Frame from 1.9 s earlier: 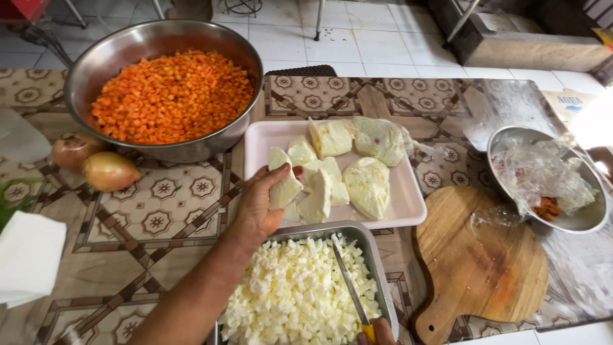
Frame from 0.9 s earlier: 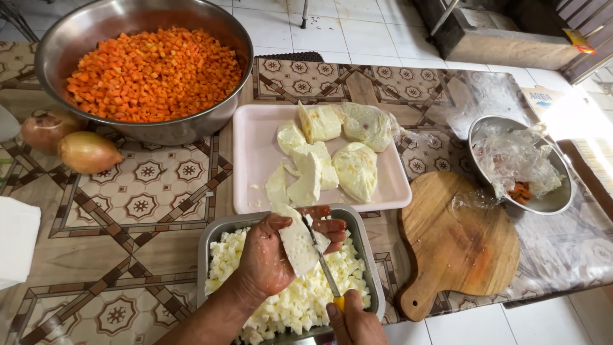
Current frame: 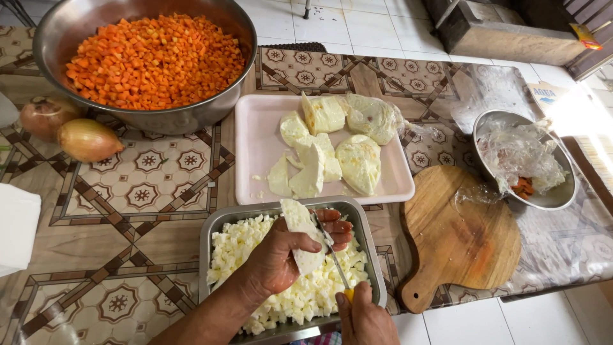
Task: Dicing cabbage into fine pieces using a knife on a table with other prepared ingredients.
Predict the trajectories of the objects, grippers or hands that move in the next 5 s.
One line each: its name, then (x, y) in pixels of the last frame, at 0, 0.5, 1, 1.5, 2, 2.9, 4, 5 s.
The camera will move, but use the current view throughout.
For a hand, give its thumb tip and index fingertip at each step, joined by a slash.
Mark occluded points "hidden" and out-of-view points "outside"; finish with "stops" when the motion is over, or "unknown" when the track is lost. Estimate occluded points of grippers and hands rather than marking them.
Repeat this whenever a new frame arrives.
yellow-handled knife: (337, 265) (333, 263) (326, 259) (325, 261) (323, 257) (305, 255) (338, 273) (348, 291)
flat oblong cabbage slice: (304, 237) (307, 240) (308, 246) (306, 243) (300, 236) (306, 229) (285, 280) (283, 283)
left hand: (319, 245)/(338, 219) (303, 228)/(339, 217) (300, 217)/(342, 219) (302, 226)/(341, 213) (293, 218)/(328, 211) (280, 199)/(320, 216) (288, 238)/(323, 239) (290, 242)/(326, 253)
right hand: (337, 295)/(355, 302) (334, 297)/(345, 307) (322, 292)/(338, 305) (325, 296)/(335, 308) (320, 292)/(325, 305) (301, 291)/(305, 296) (355, 302)/(367, 301) (356, 307)/(368, 304)

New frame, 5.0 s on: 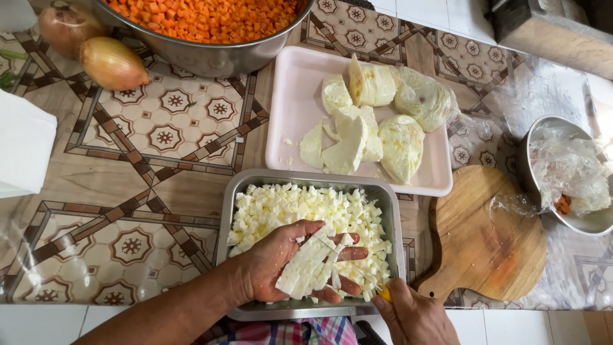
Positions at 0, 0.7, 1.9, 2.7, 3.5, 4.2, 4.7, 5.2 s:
yellow-handled knife: (369, 281) (355, 276) (344, 280) (343, 270) (339, 273) (343, 278) (379, 270) (371, 260)
flat oblong cabbage slice: (310, 264) (314, 272) (314, 272) (321, 252) (322, 245) (320, 234) hidden hidden
left hand: (324, 223)/(361, 242) (322, 225)/(358, 243) (322, 222)/(355, 244) (319, 211)/(354, 228) (315, 207)/(362, 219) (309, 199)/(355, 209) (327, 235)/(341, 208) (347, 277)/(365, 257)
right hand: (375, 298)/(387, 297) (372, 298)/(387, 299) (366, 300)/(380, 299) (360, 295)/(374, 302) (356, 302)/(366, 309) (356, 299)/(370, 297) (390, 295)/(411, 308) (377, 291)/(382, 318)

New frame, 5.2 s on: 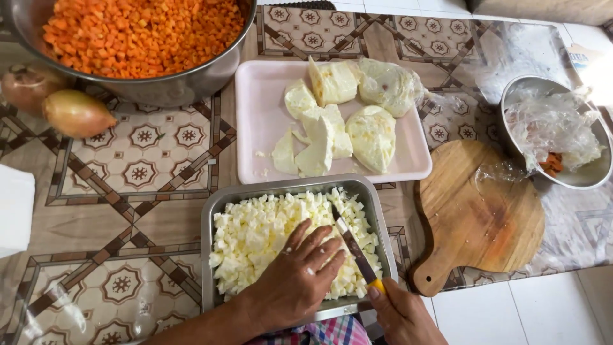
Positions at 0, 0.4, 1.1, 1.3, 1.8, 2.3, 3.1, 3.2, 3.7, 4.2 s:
yellow-handled knife: (358, 255) (365, 256) (357, 257) (359, 261) (342, 235) (330, 242) (325, 242) (332, 241) (321, 245) (315, 253)
thin tapered cabbage slice: (284, 153) (284, 153) (294, 140) (287, 132) (295, 202) (307, 226) (310, 233) (311, 229) stops
left hand: (331, 277)/(345, 254) (309, 246)/(335, 218) (297, 160)/(289, 145) (290, 140)/(287, 119) (268, 152)/(331, 165) (300, 226)/(353, 193) (305, 230)/(352, 208) (305, 227)/(351, 204) (302, 228)/(345, 205) (307, 243)/(338, 221)
right hand: (369, 285)/(378, 311) (378, 288)/(394, 304) (367, 292)/(377, 295) (370, 292)/(379, 294) (344, 278)/(350, 283) (332, 282)/(349, 288) (326, 282)/(341, 292) (330, 282)/(344, 295) (320, 283)/(335, 296) (311, 284)/(327, 293)

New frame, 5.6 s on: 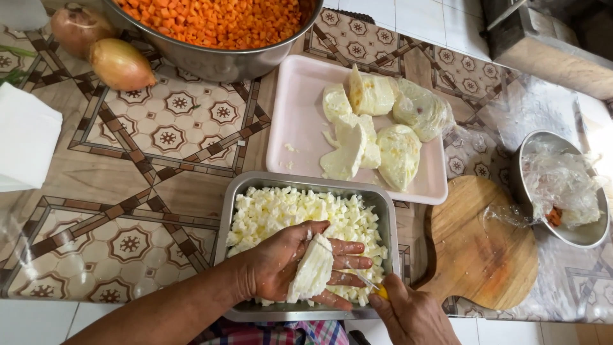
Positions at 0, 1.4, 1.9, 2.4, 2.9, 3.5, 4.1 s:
yellow-handled knife: (362, 278) (347, 271) (344, 273) (340, 280) (337, 292) (336, 279) (375, 260)
thin tapered cabbage slice: (311, 268) (317, 274) (319, 272) (321, 273) (319, 269) (307, 242) hidden
left hand: (329, 222)/(367, 252) (331, 228)/(366, 257) (332, 228)/(362, 257) (334, 226)/(371, 254) (330, 222)/(366, 249) (311, 200)/(350, 215) (343, 236)/(353, 201)
right hand: (372, 296)/(382, 295) (365, 295)/(376, 306) (362, 296)/(369, 302) (358, 299)/(356, 293) (361, 308)/(380, 313) (353, 298)/(370, 310) (383, 296)/(387, 309)

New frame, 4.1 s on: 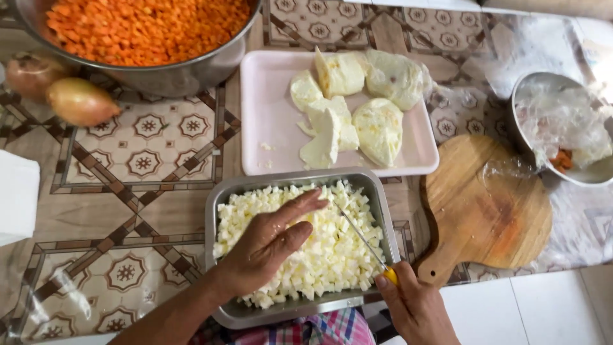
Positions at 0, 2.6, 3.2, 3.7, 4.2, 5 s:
yellow-handled knife: (368, 245) (365, 249) (354, 257) (352, 268) (345, 280) (367, 273)
small cabbage sliver: (306, 128) (310, 176) (316, 224) (315, 235) (310, 240) hidden
left hand: (308, 232)/(320, 193) (313, 185)/(318, 184) (318, 236)/(328, 231) (317, 251)/(326, 232) (311, 258)/(327, 229) (344, 169)/(328, 169)
right hand: (380, 280)/(388, 292) (379, 274)/(380, 290) (367, 290)/(377, 303) (367, 301)/(378, 314) (360, 311)/(373, 317) (379, 303)/(387, 318)

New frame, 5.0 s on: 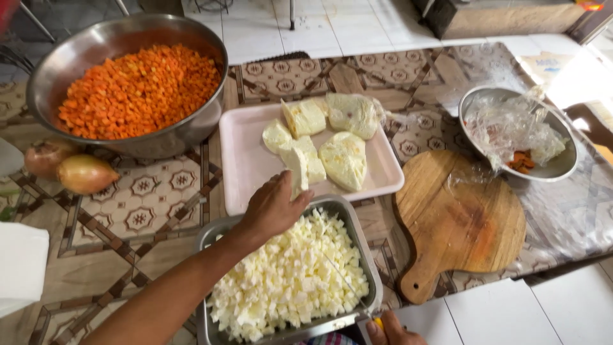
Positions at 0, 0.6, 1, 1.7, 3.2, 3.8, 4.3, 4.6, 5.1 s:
yellow-handled knife: (354, 291) (351, 275) (348, 262) (321, 226) (314, 253) (311, 252) (321, 246) (330, 251) (318, 263)
thick triangular cabbage wedge: (297, 172) (276, 171) (262, 203) (285, 237) (280, 242) (280, 242) (282, 245) (292, 249) (293, 249)
left hand: (310, 193)/(297, 195) (273, 169)/(275, 167) (244, 181)/(254, 166) (245, 204)/(295, 179) (259, 206)/(300, 180) (258, 206)/(294, 181) (257, 207)/(306, 192) (269, 207)/(316, 206) (269, 209)/(312, 196)

